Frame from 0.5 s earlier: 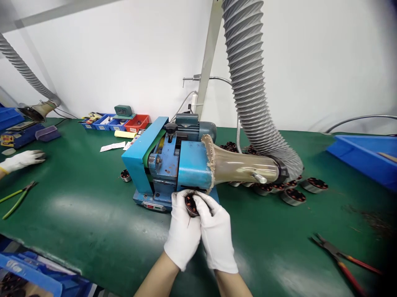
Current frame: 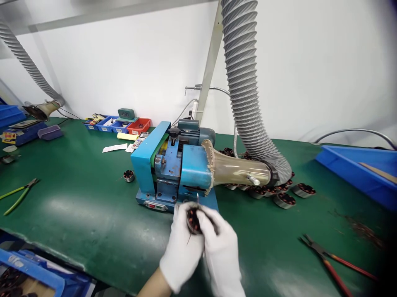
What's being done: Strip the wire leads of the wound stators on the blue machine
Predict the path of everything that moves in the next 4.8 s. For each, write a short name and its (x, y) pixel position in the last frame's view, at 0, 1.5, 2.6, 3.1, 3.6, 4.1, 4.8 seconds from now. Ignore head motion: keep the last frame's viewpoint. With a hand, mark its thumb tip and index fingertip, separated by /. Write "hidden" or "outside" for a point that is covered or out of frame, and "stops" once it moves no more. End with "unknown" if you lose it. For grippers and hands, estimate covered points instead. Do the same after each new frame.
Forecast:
copper-wound stator: (195, 220) (55, 154) stops
copper-wound stator: (128, 176) (125, 214) (196, 291) (202, 242) (197, 202) (197, 239) (201, 248)
left hand: (201, 223)/(196, 204) (127, 217)/(128, 210) outside/(190, 253) (198, 243)/(197, 220) (198, 205)/(195, 192) (203, 249)/(196, 218) (202, 252)/(195, 225)

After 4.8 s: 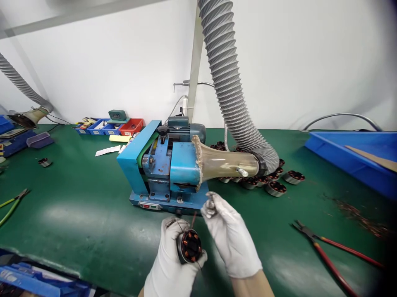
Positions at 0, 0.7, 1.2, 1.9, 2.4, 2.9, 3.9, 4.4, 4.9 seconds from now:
copper-wound stator: (190, 246) (190, 200) (189, 215) (193, 222) (184, 243) (183, 233) (169, 228) (109, 233) hidden
copper-wound stator: (225, 180) (225, 180) (225, 180) (225, 180) (225, 180) (225, 180) (225, 180) (225, 180) (234, 184)
left hand: (194, 249)/(186, 223) (195, 203)/(187, 190) (189, 212)/(182, 204) (194, 218)/(188, 206) (195, 255)/(183, 214) (195, 242)/(183, 215) (163, 230)/(168, 214) (127, 242)/(122, 224) unknown
right hand: (207, 203)/(204, 199) (184, 195)/(183, 190) (182, 212)/(183, 201) (187, 214)/(186, 207) (207, 228)/(189, 223) (203, 207)/(199, 201) (191, 236)/(185, 220) (215, 227)/(210, 225) (226, 188)/(226, 187)

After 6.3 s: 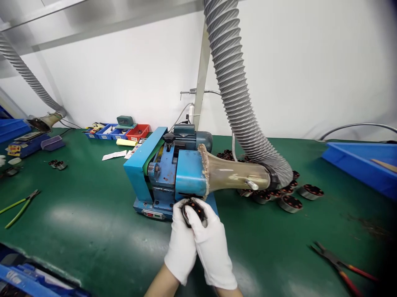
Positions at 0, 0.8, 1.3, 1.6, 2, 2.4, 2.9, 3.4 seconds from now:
copper-wound stator: (194, 214) (197, 276) outside outside (192, 273) (189, 216) (191, 217) (185, 275)
left hand: (196, 215)/(189, 203) (208, 285)/(200, 236) outside/(195, 254) outside/(202, 261) (201, 269)/(195, 238) (196, 218)/(191, 204) (198, 224)/(192, 208) (196, 282)/(189, 243)
right hand: (188, 208)/(189, 201) (211, 246)/(204, 231) (204, 279)/(205, 277) (212, 259)/(205, 244) (222, 233)/(220, 226) (194, 208)/(188, 204) (196, 213)/(189, 210) unknown

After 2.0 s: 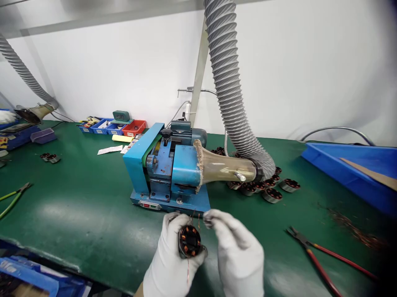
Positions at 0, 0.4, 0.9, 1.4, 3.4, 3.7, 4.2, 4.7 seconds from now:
copper-wound stator: (189, 241) (185, 204) (186, 205) (182, 248) hidden hidden (49, 165) (49, 165)
copper-wound stator: (234, 185) (234, 185) (234, 185) (234, 185) (234, 185) (236, 194) (193, 265) (185, 248)
left hand: (194, 247)/(190, 221) (191, 206)/(186, 193) (192, 211)/(187, 197) (189, 259)/(184, 226) unknown
right hand: (214, 215)/(212, 209) (189, 197)/(183, 194) (191, 201)/(185, 199) unknown

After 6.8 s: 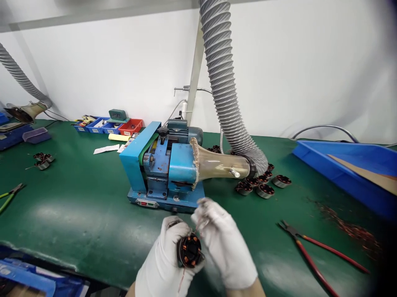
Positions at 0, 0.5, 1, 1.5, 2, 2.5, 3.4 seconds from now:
copper-wound stator: (189, 250) (181, 206) (184, 196) (178, 227) (187, 243) (182, 211) (182, 235)
left hand: (196, 259)/(191, 230) (182, 205)/(179, 194) (185, 200)/(183, 189) (186, 231)/(182, 208) (188, 249)/(184, 218) (186, 214)/(180, 198) (178, 239)/(179, 218)
right hand: (208, 205)/(203, 203) (180, 202)/(180, 195) (186, 191)/(181, 190) (184, 218)/(180, 216) (180, 217)/(179, 215) (183, 204)/(181, 198) (180, 244)/(183, 232)

